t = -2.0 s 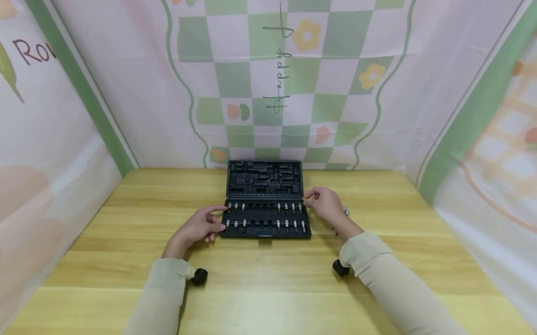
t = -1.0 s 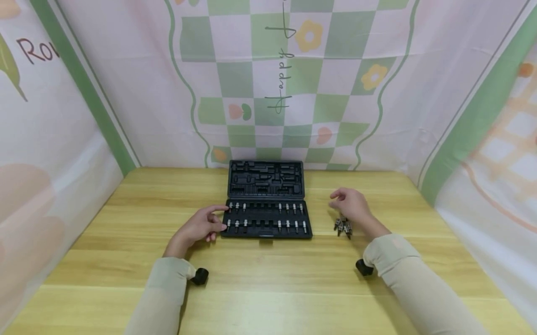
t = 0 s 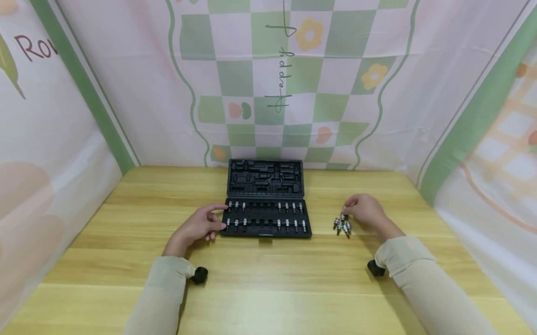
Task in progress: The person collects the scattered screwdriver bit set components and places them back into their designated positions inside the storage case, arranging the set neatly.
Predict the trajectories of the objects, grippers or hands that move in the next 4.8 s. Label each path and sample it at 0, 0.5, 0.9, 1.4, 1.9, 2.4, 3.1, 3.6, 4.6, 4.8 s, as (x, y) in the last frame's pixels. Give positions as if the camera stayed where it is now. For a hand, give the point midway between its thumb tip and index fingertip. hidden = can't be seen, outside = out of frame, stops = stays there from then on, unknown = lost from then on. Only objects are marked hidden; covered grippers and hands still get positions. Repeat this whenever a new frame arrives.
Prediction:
silver socket bit with dark tip: (343, 210) (343, 207) (338, 204) (330, 203) (319, 206) (311, 209) (300, 213) (290, 214) (272, 223) (272, 223)
right hand: (354, 208) (353, 207) (349, 204) (341, 201) (330, 204) (322, 208) (311, 211) (302, 213) (282, 221) (281, 221)

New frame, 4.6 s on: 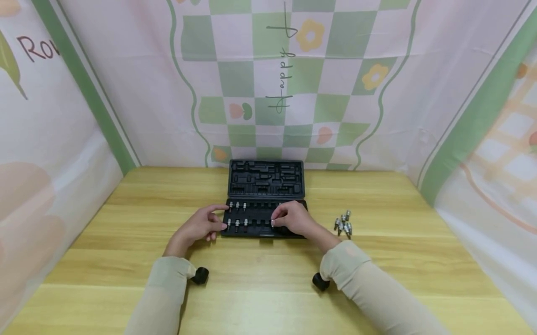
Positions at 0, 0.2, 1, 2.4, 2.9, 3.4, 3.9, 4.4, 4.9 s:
right hand: (283, 222) (282, 221) (282, 218) (307, 206) (320, 205) (333, 205) (342, 206) (351, 208) (358, 212)

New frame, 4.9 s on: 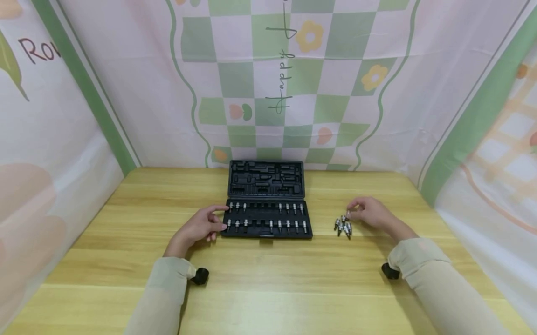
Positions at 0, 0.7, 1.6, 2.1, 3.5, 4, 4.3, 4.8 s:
silver socket bit with dark tip: (347, 215) (348, 213) (343, 203) (331, 201) (304, 194) (294, 198) (290, 200) (282, 203)
right hand: (358, 212) (359, 212) (353, 203) (343, 201) (315, 194) (306, 197) (302, 199) (294, 204)

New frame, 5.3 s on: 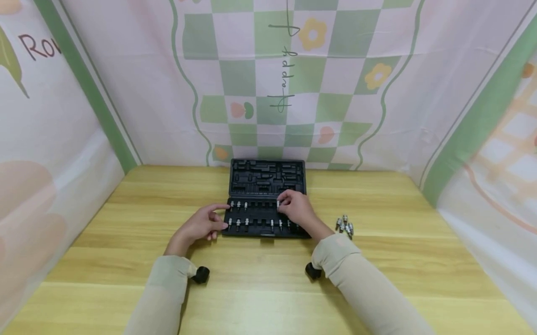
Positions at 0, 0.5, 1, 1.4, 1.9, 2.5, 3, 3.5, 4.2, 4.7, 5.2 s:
right hand: (289, 204) (285, 204) (287, 201) (286, 201) (286, 201) (297, 198) (309, 200) (322, 198) (340, 206) (348, 211) (353, 217)

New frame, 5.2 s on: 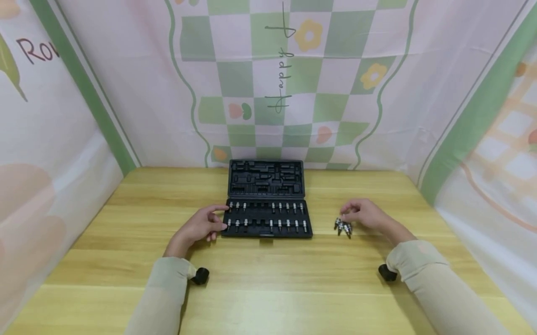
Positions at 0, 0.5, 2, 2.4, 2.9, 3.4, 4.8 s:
silver socket bit with dark tip: (343, 219) (343, 217) (339, 204) (329, 202) (317, 205) (307, 206) (285, 212)
right hand: (351, 215) (353, 218) (349, 204) (339, 202) (328, 204) (318, 206) (296, 211)

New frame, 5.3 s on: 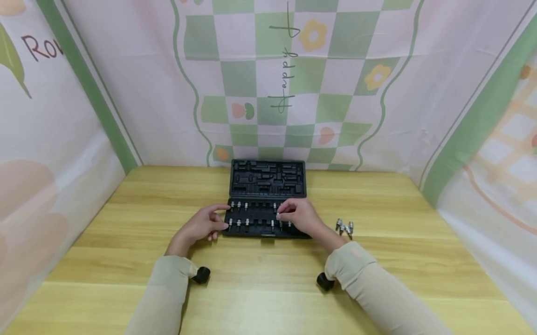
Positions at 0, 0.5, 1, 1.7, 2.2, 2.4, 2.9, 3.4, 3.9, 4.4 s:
silver socket bit with dark tip: (279, 217) (269, 221) (264, 222) stops
right hand: (288, 215) (280, 218) (275, 219) (275, 219) (273, 217) (273, 216) (273, 217) (273, 216) (273, 217) (281, 216)

